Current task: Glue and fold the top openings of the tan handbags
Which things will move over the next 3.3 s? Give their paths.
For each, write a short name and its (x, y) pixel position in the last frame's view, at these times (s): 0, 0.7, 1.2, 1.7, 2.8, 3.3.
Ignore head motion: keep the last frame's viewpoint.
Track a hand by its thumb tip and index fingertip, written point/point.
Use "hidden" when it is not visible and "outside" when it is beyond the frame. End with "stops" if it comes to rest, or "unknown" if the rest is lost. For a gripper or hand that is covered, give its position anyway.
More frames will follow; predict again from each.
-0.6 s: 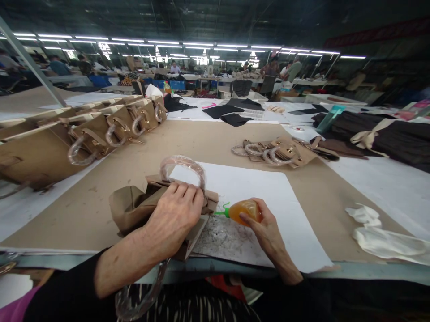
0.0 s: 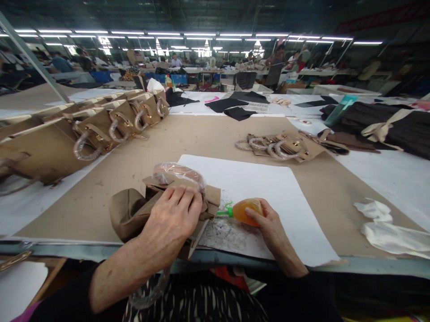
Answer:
amber glue bottle with green nozzle: (247, 212) (243, 225) (242, 231) (244, 242) (244, 254) (250, 235)
left hand: (193, 209)/(199, 195) (191, 209)/(198, 195) (192, 209)/(199, 197) (193, 209)/(198, 197) (193, 208)/(199, 195) (190, 201)/(198, 189)
right hand: (247, 208)/(249, 205) (244, 221)/(243, 216) (243, 228)/(243, 220) (245, 237)/(243, 231) (246, 246)/(243, 241) (251, 227)/(249, 223)

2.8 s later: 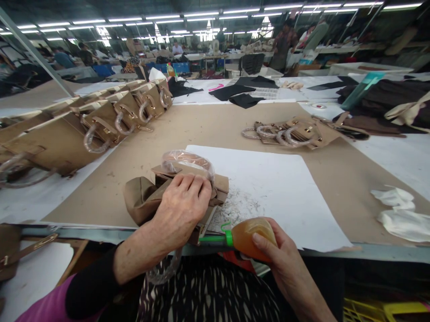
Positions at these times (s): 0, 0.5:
amber glue bottle with green nozzle: (253, 239) (259, 221)
right hand: (255, 231)/(251, 227) (261, 213)/(258, 210)

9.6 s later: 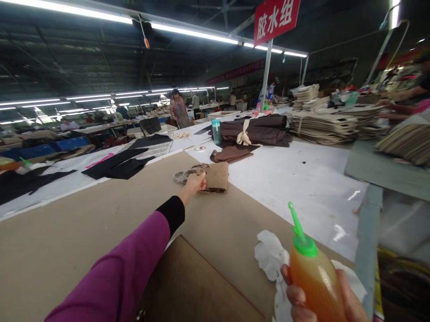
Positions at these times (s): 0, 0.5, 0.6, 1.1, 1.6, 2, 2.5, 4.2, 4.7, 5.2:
tan handbag with wrapped handles: (214, 177) (123, 199) (54, 228) hidden hidden hidden hidden hidden hidden hidden
left hand: (206, 173)/(207, 175) (75, 147)/(74, 167) outside unknown

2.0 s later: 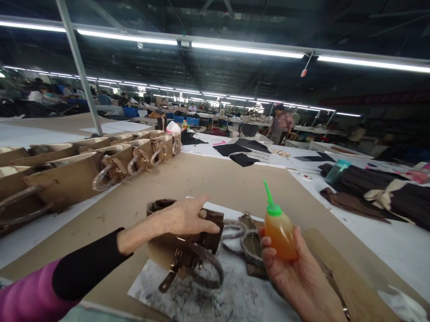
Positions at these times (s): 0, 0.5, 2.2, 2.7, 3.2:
amber glue bottle with green nozzle: (280, 233) (272, 235) (220, 241) (213, 238) (205, 239)
tan handbag with wrapped handles: (185, 240) (175, 279) (153, 295) (151, 294) (162, 277)
left hand: (214, 229)/(208, 214) (199, 247)/(184, 245) (159, 292)/(150, 302) unknown
right hand: (286, 230)/(269, 222) (277, 225)/(260, 223) (234, 224)/(219, 225) (227, 221)/(212, 219) (217, 218)/(206, 218)

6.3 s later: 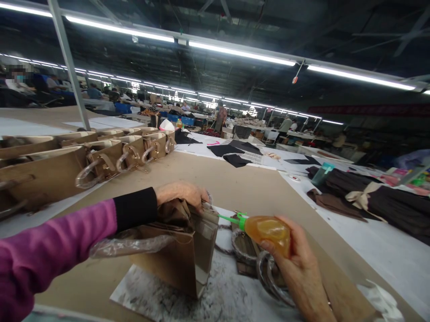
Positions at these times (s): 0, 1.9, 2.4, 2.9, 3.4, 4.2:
amber glue bottle with green nozzle: (267, 234) (261, 250) (255, 269) (246, 286) (245, 299) (254, 285)
tan handbag with wrapped handles: (180, 248) (181, 250) (174, 264) (164, 283) (151, 310) (153, 254)
right hand: (265, 237)/(274, 219) (258, 253)/(264, 234) (251, 275)/(256, 252) (240, 292)/(245, 268) (243, 304)/(248, 280) (256, 277)/(251, 269)

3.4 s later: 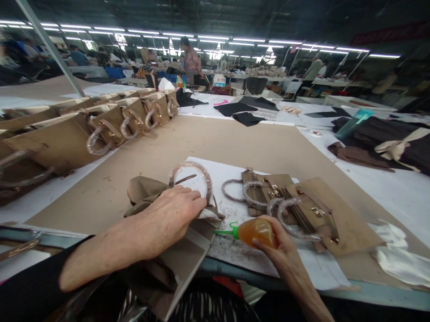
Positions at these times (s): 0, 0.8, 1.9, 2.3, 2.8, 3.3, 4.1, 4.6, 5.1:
amber glue bottle with green nozzle: (256, 233) (265, 224) (236, 198) (236, 202) (232, 215) (232, 227) (232, 226) (235, 232) (234, 233)
tan handbag with wrapped handles: (171, 241) (167, 202) (174, 204) stops
left hand: (187, 212)/(198, 218) (183, 174)/(183, 170) (180, 189)/(188, 185) (180, 190)/(188, 185) (180, 190)/(188, 187) (180, 192)/(187, 188) stops
right hand: (255, 237)/(259, 220) (269, 218)/(263, 212) (234, 197)/(241, 187) (234, 201)/(241, 193) (231, 214)/(235, 204) (231, 226)/(235, 215) (230, 227)/(235, 215) (234, 230)/(237, 221) (234, 229)/(236, 223)

